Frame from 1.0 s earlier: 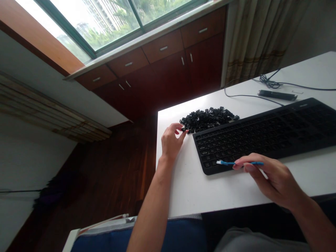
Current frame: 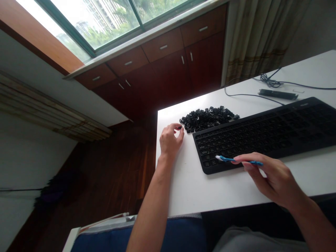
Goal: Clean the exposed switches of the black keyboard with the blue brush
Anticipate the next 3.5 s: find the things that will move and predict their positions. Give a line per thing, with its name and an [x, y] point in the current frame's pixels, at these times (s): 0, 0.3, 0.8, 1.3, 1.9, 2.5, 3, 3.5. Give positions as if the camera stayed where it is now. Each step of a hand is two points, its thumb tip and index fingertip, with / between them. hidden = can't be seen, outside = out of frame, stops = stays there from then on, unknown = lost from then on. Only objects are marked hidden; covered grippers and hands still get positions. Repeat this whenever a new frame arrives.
left hand: [183, 129]/[181, 127] [183, 130]/[183, 129] [184, 131]/[182, 132] [183, 130]/[179, 127] [189, 132]/[188, 131] [190, 133]/[188, 131] [189, 132]/[188, 130] [191, 130]/[189, 128]
right hand: [246, 168]/[238, 160] [246, 169]/[238, 161] [246, 169]/[238, 160] [247, 169]/[239, 161] [246, 170]/[237, 162] [248, 169]/[240, 158] [247, 172]/[239, 167] [250, 171]/[243, 164]

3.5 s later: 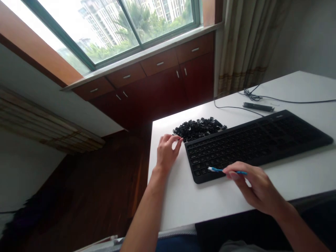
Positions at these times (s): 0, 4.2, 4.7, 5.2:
blue cleaning brush: [228, 172] hidden [208, 165] [209, 164]

